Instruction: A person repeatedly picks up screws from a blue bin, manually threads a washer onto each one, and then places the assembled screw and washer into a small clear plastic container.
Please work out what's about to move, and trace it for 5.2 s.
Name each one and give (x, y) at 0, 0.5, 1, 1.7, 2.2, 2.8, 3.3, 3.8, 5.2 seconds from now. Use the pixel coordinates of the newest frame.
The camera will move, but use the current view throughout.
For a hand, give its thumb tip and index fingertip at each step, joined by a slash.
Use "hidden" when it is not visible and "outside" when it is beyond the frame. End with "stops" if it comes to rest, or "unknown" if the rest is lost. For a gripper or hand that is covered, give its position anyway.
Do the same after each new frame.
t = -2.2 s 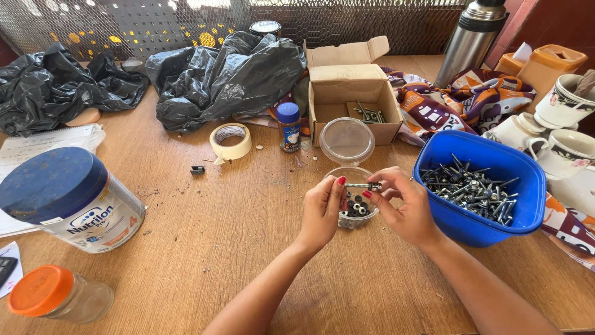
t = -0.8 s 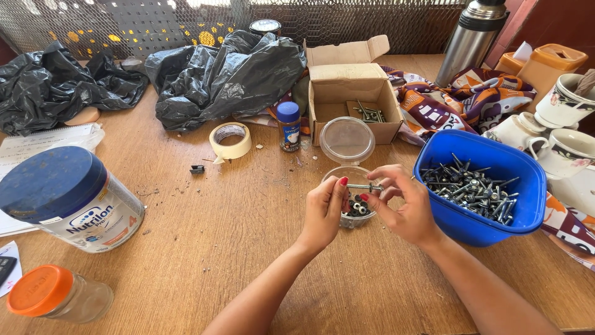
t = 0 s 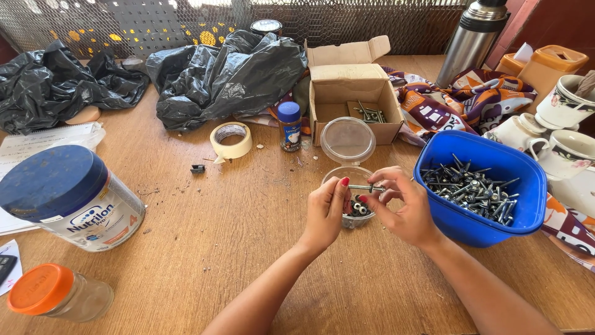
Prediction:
right hand: (363, 196)/(371, 182) (373, 180)/(374, 213) (367, 193)/(368, 185) (366, 195)/(367, 184) (364, 196)/(366, 183) (371, 183)/(368, 202) (364, 193)/(367, 183) (369, 188)/(366, 204) (367, 190)/(365, 200)

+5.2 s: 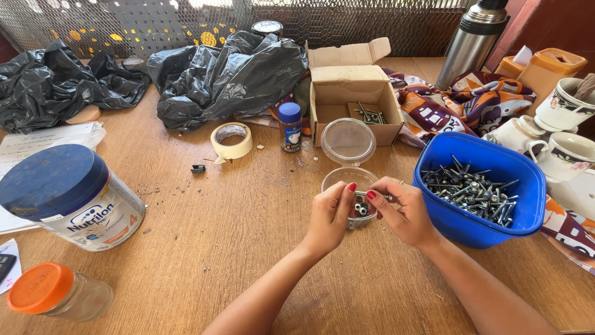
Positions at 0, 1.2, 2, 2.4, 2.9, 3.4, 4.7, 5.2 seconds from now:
left hand: (353, 185)/(353, 211) (347, 182)/(350, 209) (348, 182)/(350, 210) (357, 188)/(355, 214) (350, 183)/(353, 212) (347, 179)/(350, 201) (366, 197)/(360, 183) (363, 195)/(356, 181)
right hand: (368, 191)/(366, 201) (361, 198)/(367, 183) (363, 197)/(364, 187) (370, 189)/(373, 217) (363, 196)/(366, 188) (377, 180)/(371, 204) (378, 178)/(370, 192) (374, 185)/(370, 178)

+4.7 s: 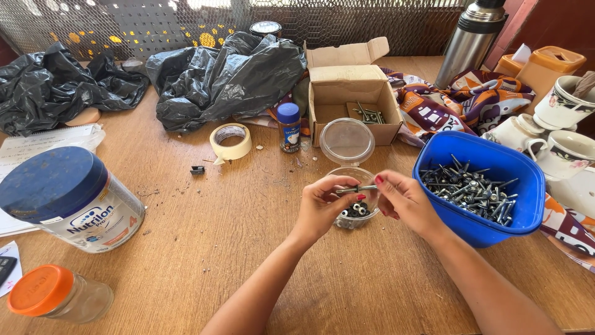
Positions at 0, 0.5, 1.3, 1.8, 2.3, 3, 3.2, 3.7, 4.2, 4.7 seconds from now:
right hand: (378, 178)/(370, 192) (374, 184)/(369, 178) (370, 189)/(371, 178) (379, 175)/(371, 193) (379, 172)/(376, 200) (373, 184)/(375, 179) (378, 173)/(378, 205) (371, 187)/(374, 180) (377, 174)/(374, 202) (371, 184)/(375, 174)

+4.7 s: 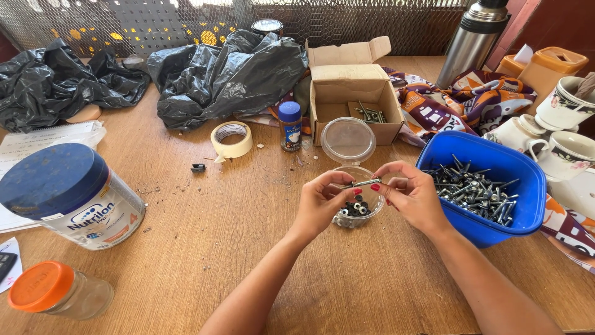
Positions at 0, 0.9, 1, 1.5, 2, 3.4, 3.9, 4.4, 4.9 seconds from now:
right hand: (372, 184)/(375, 174) (374, 179)/(369, 178) (372, 185)/(370, 173) (379, 174)/(379, 198) (378, 174)/(371, 192) (381, 174)/(378, 198) (373, 184)/(373, 178) (374, 177)/(368, 189) (371, 179)/(366, 200)

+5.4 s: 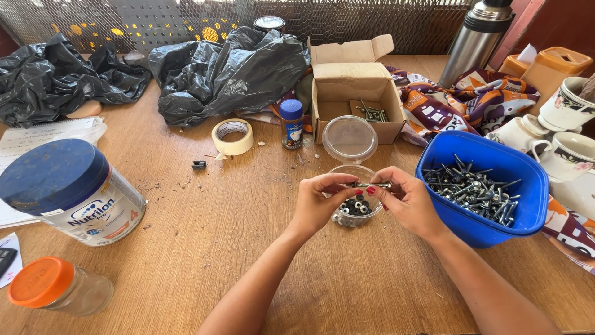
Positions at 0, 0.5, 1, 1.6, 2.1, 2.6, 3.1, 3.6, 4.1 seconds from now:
silver hex-head screw: (371, 185) (368, 185) (369, 185) (366, 183) (369, 183) (377, 171) (401, 110) hidden hidden
left hand: (360, 192)/(358, 178) (363, 193)/(361, 178) (363, 194)/(361, 179) (360, 190)/(356, 175) (357, 186)/(353, 175) (357, 202)/(355, 189) (361, 200)/(355, 192) stops
right hand: (369, 186)/(372, 181) (372, 177)/(374, 199) (376, 173)/(365, 192) (373, 181)/(369, 180) (368, 180)/(365, 178) (381, 172)/(378, 167) (391, 113)/(397, 108) (412, 122)/(415, 119) (424, 175)/(425, 170)

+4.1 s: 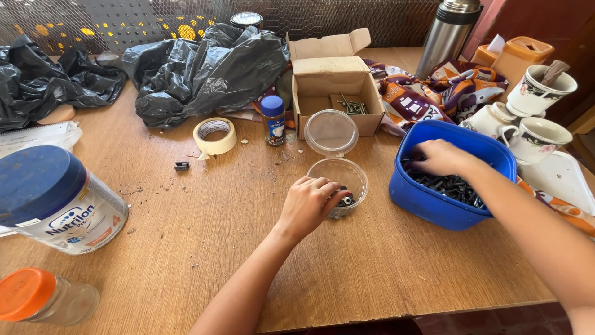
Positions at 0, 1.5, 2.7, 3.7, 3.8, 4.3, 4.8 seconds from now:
silver screw with black washer: hidden (349, 171) (352, 179) (349, 176) (348, 176) (349, 176) (354, 183)
left hand: (346, 193)/(340, 189) (346, 180)/(344, 179) (342, 176)/(345, 192) (337, 175)/(345, 192) (337, 175)/(345, 192) (338, 176)/(346, 194) (345, 181)/(351, 199)
right hand: (408, 165)/(408, 160) (352, 173)/(345, 166) (359, 168)/(359, 197) (351, 181)/(353, 169) (352, 182)/(351, 171) (351, 182)/(353, 164) (359, 171)/(359, 194)

